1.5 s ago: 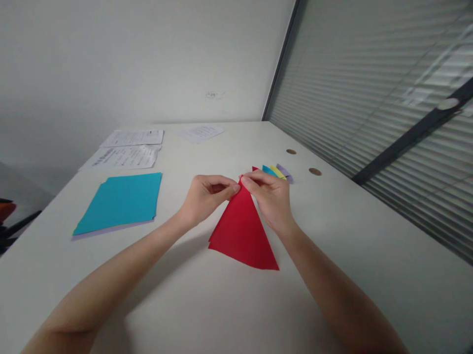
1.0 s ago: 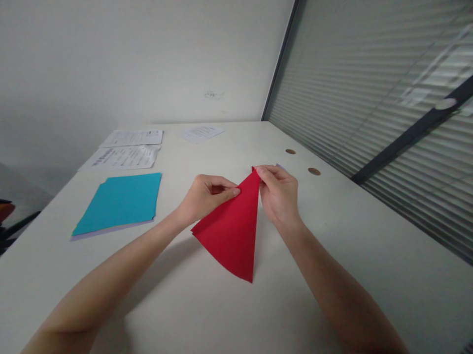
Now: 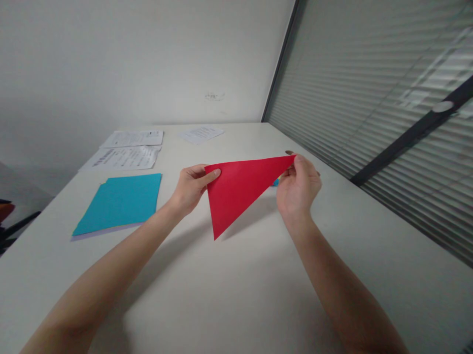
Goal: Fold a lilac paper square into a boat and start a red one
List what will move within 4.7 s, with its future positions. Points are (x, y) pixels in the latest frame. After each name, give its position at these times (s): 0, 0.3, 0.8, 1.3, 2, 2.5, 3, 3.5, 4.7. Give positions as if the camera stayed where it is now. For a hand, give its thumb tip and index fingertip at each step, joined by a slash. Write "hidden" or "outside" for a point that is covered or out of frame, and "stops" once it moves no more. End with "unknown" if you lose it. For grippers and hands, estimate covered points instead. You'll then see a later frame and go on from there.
red paper sheet: (238, 187) (235, 186) (236, 181) (238, 183) (240, 181) (240, 181) (238, 181) (235, 179) (228, 176)
left hand: (223, 172)/(218, 175) (220, 170)/(216, 174) (217, 166)/(214, 172) (218, 165)/(216, 167) (219, 165)/(214, 162) (216, 162)/(215, 162) (212, 161)/(212, 161) (207, 161)/(207, 159) (203, 158)/(202, 158)
right hand: (298, 154)/(292, 160) (287, 156)/(282, 165) (291, 154)/(285, 163) (264, 163)/(264, 163) (265, 163)/(266, 162) (266, 163)/(267, 162) (270, 161)/(269, 162) (281, 157)/(281, 163) (280, 157)/(280, 159)

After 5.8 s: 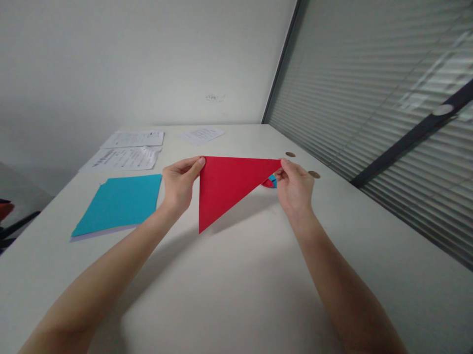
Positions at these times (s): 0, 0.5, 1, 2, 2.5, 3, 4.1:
red paper sheet: (228, 183) (227, 180) (228, 182) (222, 180) (219, 179) (220, 178) (223, 178)
left hand: (205, 160)/(204, 159) (204, 159)/(202, 159) (204, 159)/(203, 159) (197, 152)/(195, 155) (194, 153)/(194, 155) (195, 154)/(195, 158) (197, 156)/(196, 156)
right hand: (281, 158)/(282, 169) (281, 158)/(281, 168) (284, 156)/(281, 170) (283, 160)/(285, 175) (273, 165)/(274, 167) (271, 164)/(272, 169) (278, 159)/(278, 167)

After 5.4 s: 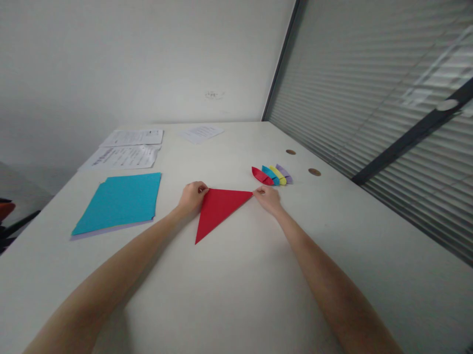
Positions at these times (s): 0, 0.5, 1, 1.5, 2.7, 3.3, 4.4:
left hand: (206, 190)/(207, 192) (203, 192)/(212, 196) (224, 199)/(212, 200) (234, 208)/(234, 194) (233, 211)/(232, 194) (237, 199)/(225, 187) (236, 205)/(242, 195)
right hand: (254, 192)/(254, 194) (252, 194)/(253, 195) (252, 194)/(254, 195) (253, 194)/(254, 194) (257, 202)/(249, 196) (249, 194)/(251, 200) (242, 202)/(249, 201)

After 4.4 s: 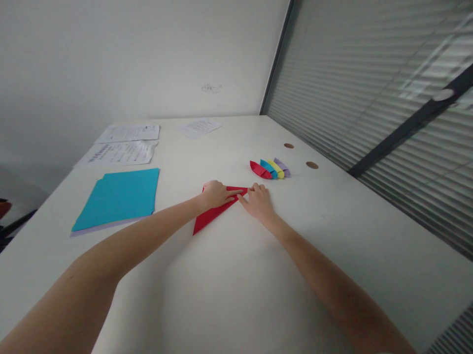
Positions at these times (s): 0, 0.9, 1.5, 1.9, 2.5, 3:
left hand: (235, 198)/(240, 188) (233, 198)/(239, 185) (232, 200)/(226, 184) (231, 201)/(238, 192) (230, 200)/(237, 189) (228, 199)/(232, 187)
right hand: (240, 195)/(247, 194) (264, 193)/(256, 184) (248, 193)/(244, 189) (242, 193)/(243, 193) (244, 198)/(241, 194) (247, 198)/(244, 196)

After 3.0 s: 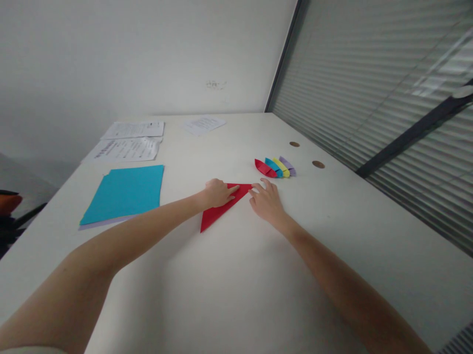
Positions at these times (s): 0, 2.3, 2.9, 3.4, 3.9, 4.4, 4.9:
red paper sheet: (221, 207) (220, 207) (221, 208) (220, 207) (225, 203) (230, 197) (233, 163)
left hand: (233, 197)/(237, 185) (230, 205)/(246, 183) (229, 199)/(246, 183) (230, 202)/(245, 182) (229, 192)/(233, 179) (229, 198)/(227, 180) (218, 180)/(213, 169)
right hand: (253, 197)/(250, 194) (235, 211)/(230, 210) (215, 242)/(207, 238) (231, 210)/(221, 214) (248, 185)/(249, 180) (245, 194)/(252, 188) (263, 162)/(271, 153)

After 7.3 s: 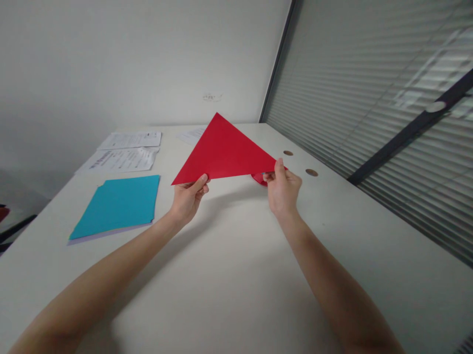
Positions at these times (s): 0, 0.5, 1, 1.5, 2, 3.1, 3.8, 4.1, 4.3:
red paper sheet: (225, 154) (232, 175) (241, 189) (243, 191) (245, 190) (245, 204) (237, 196) stops
left hand: (209, 177)/(204, 174) (213, 187)/(210, 184) (207, 183)/(207, 191) (208, 182)/(203, 192) (208, 183)/(203, 193) (227, 216)/(229, 203) (225, 228)/(226, 206) stops
right hand: (281, 157)/(268, 172) (261, 170)/(256, 173) (254, 175)/(256, 181) (259, 171)/(262, 183) (263, 166)/(260, 172) (249, 182)/(249, 188) (219, 221)/(226, 206) (225, 223)/(231, 208) (238, 225)/(243, 211)

